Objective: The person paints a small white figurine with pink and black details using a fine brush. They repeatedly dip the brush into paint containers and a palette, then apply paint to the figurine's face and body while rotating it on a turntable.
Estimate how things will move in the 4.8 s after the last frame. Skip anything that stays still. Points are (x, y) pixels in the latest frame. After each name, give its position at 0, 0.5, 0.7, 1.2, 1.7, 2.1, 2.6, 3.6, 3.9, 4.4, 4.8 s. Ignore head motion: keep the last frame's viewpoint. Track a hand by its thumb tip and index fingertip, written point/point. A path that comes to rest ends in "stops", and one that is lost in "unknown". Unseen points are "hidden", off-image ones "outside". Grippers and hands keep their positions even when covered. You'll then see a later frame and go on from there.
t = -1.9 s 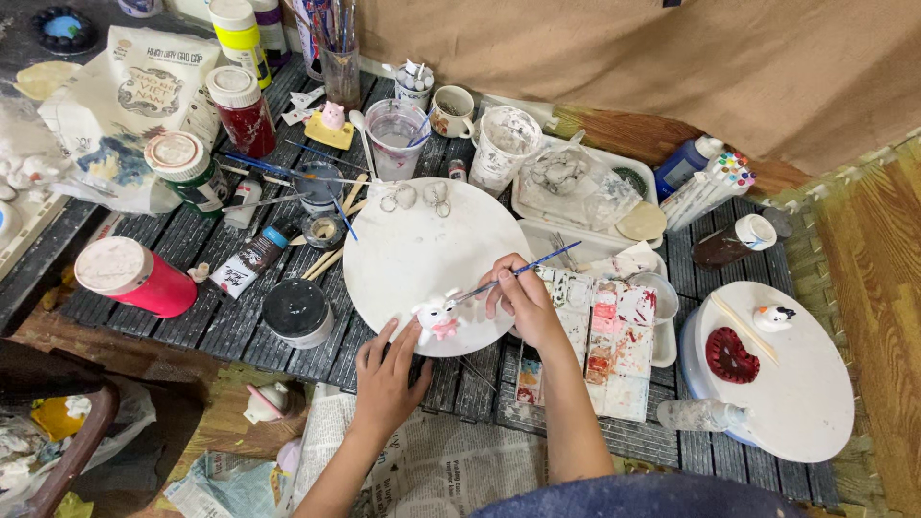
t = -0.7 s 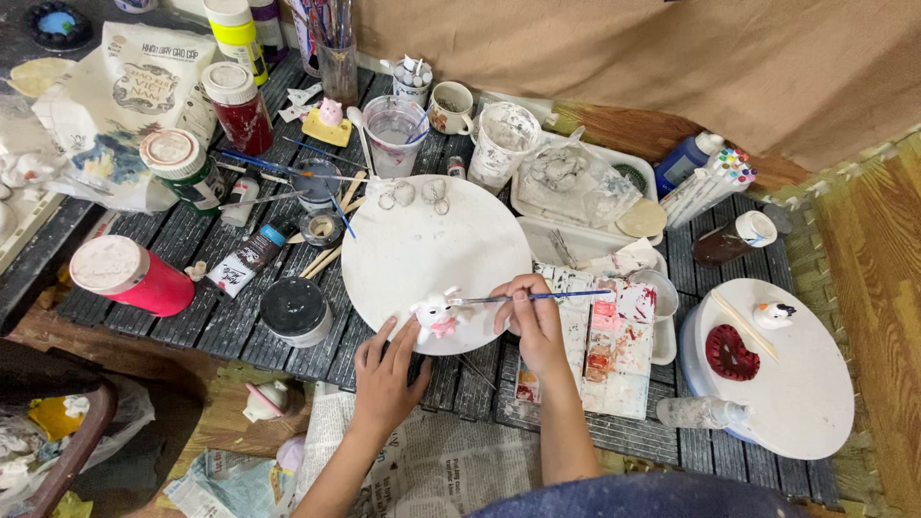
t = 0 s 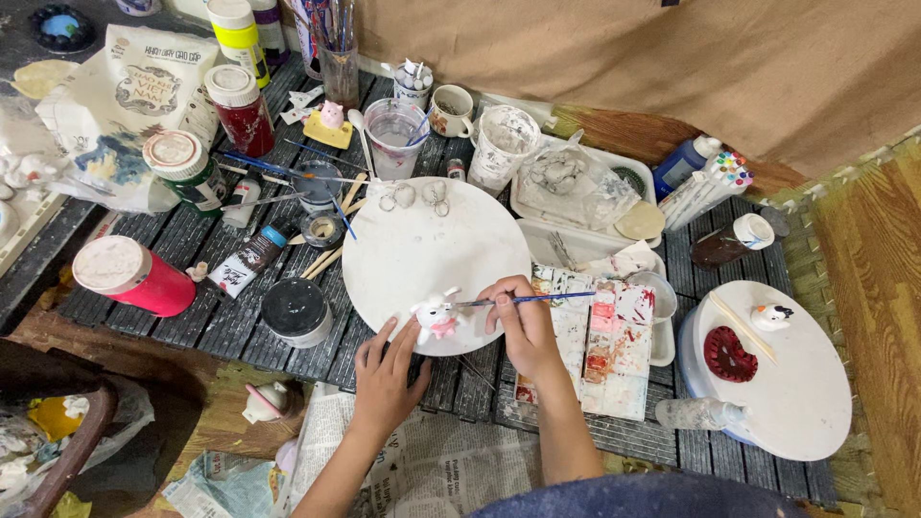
fine blue paintbrush: (525, 299) (528, 287) (553, 292) (542, 373) (546, 357) (545, 370) (537, 378) (540, 374) (565, 389) (674, 440) (684, 448)
white figurine with pink bow: (436, 317) (436, 317) (436, 317) (471, 311) (481, 310) stops
left hand: (424, 365)/(413, 325) (423, 363)/(413, 325) (424, 365)/(413, 326) (453, 380)/(441, 340) (448, 384)/(448, 347) (447, 384)/(448, 347) (446, 385)/(447, 346) (446, 387)/(447, 348) (449, 387)/(450, 349) (454, 382)/(453, 348) (454, 381)/(454, 346)
right hand: (501, 294)/(493, 298) (507, 284)/(499, 291) (544, 285)/(535, 287) (517, 359)/(518, 353) (534, 349)/(529, 344) (530, 360)/(527, 356) (514, 363)/(512, 357) (521, 355)/(515, 350) (548, 378)/(549, 374) (671, 432)/(673, 433) (671, 435)/(675, 436)

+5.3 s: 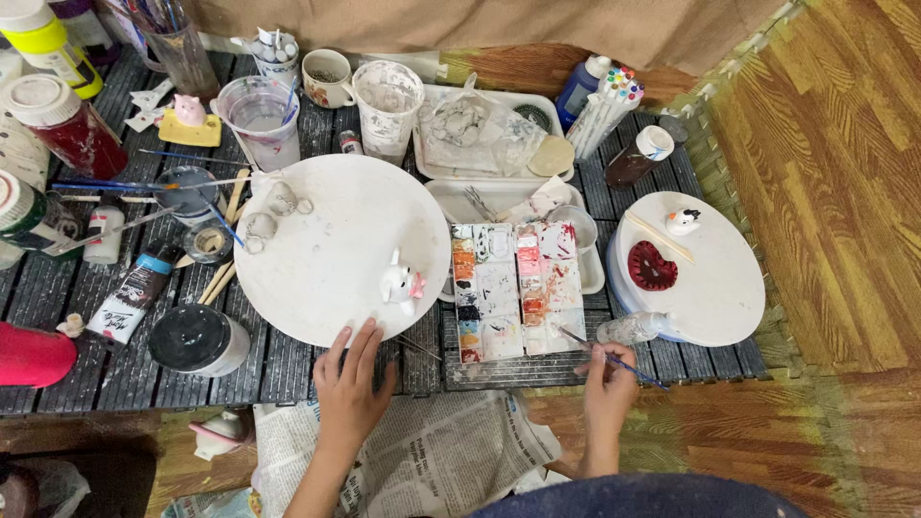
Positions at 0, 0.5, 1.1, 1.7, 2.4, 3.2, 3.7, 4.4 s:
fine blue paintbrush: (612, 358) (606, 352) (478, 340) (476, 334) (476, 332) (482, 330) (481, 329) (483, 351)
right hand: (601, 351)/(605, 350) (595, 343)/(595, 340) (454, 330)/(456, 325) (461, 329)/(461, 324) (456, 322)/(454, 317) (462, 322)/(459, 316) (463, 321)/(460, 315) (460, 336)/(461, 330)

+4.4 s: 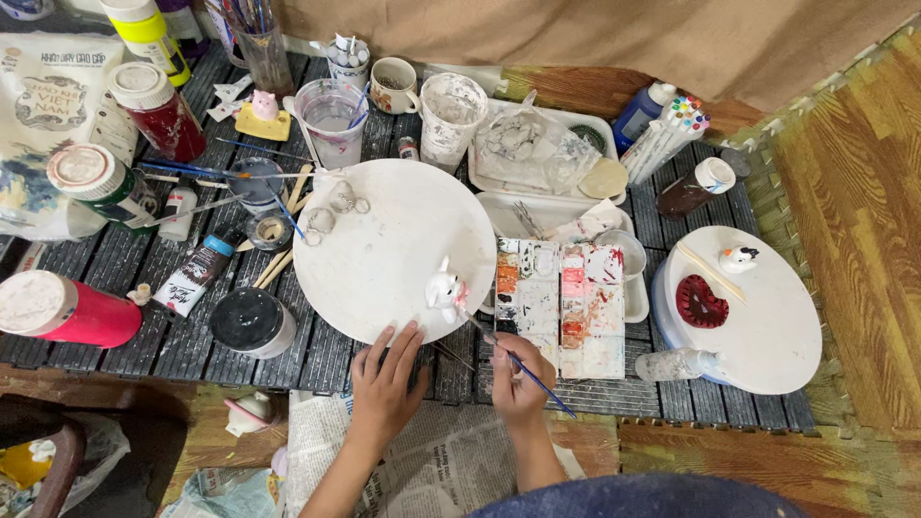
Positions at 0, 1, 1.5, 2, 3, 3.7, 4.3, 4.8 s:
fine blue paintbrush: (521, 366) (509, 357) (508, 369) (499, 365) (511, 361) (501, 365) (509, 370) (500, 363)
right hand: (499, 348)/(501, 342) (488, 341)/(487, 334) (485, 349)/(485, 341) (481, 344)/(483, 338) (492, 343)/(492, 338) (482, 342)/(480, 338) (489, 349)/(491, 344) (479, 347)/(479, 341)

